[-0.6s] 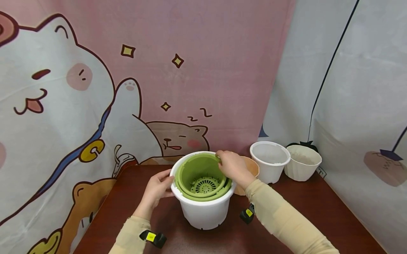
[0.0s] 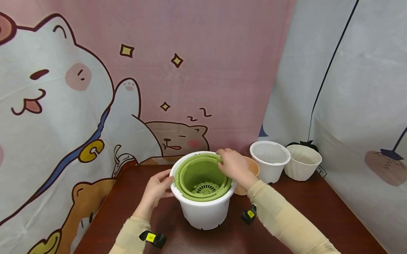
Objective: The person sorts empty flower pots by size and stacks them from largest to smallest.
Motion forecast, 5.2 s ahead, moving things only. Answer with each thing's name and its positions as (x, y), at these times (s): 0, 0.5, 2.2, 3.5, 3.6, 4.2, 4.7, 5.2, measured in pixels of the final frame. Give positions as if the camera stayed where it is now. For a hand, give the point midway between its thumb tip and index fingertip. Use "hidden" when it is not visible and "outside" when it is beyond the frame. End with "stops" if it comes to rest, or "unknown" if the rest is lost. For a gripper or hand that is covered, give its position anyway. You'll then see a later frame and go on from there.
right hand: (222, 158) (221, 159) (240, 161) (270, 165) (271, 165) (273, 163) (271, 164) (270, 166)

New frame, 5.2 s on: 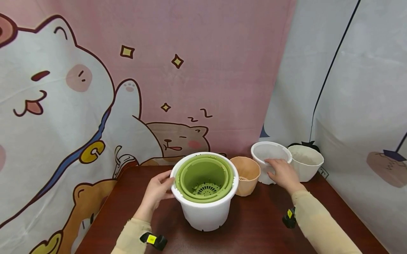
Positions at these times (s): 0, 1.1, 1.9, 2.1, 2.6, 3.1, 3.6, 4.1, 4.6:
small white rimmed flower pot: (270, 162) (271, 163) (277, 165) (278, 166) (282, 171) (287, 172) (291, 163) (286, 155) (276, 147)
right hand: (271, 167) (275, 170) (281, 175) (284, 176) (291, 178) (299, 176) (305, 168) (301, 162) (293, 155)

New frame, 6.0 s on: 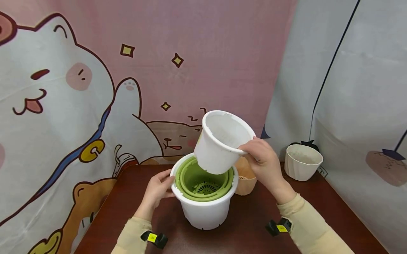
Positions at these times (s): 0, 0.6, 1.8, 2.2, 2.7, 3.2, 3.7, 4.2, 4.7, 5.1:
small white rimmed flower pot: (223, 142) (212, 153) (205, 167) (203, 170) stops
right hand: (244, 153) (235, 161) (224, 177) (222, 181) (219, 189) (218, 189) (219, 188) (230, 185) (245, 180) (255, 179)

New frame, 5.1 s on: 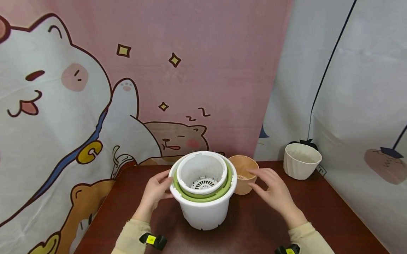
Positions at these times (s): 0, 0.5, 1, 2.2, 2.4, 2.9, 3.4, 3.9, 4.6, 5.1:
orange flower pot: (244, 175) (244, 175) (244, 175) (243, 175) (243, 175) (248, 178) (253, 169) (256, 156) (251, 141) (235, 137)
right hand: (254, 179) (253, 180) (249, 181) (247, 182) (247, 182) (255, 183) (262, 177) (267, 167) (263, 154) (252, 150)

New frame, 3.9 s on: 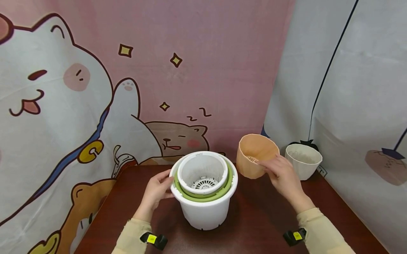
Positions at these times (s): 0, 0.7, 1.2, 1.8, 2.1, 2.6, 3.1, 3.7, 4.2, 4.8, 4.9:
orange flower pot: (257, 156) (252, 141) (236, 136) (214, 143) (207, 149) (201, 158) (200, 165) (200, 168) (200, 171) stops
right hand: (267, 167) (264, 154) (253, 150) (228, 160) (221, 164) (216, 169) (213, 173) (212, 178) (209, 185) (218, 181) (223, 181)

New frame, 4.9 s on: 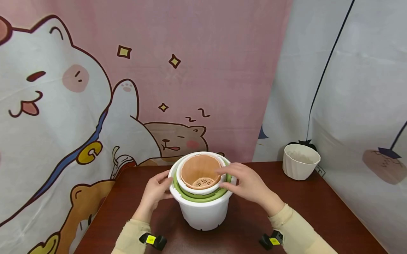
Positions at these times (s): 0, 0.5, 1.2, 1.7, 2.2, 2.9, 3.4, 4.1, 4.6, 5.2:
right hand: (222, 181) (245, 180) (265, 186) (280, 186) (293, 181) (304, 168) (301, 160) (298, 164) (299, 168) (301, 169)

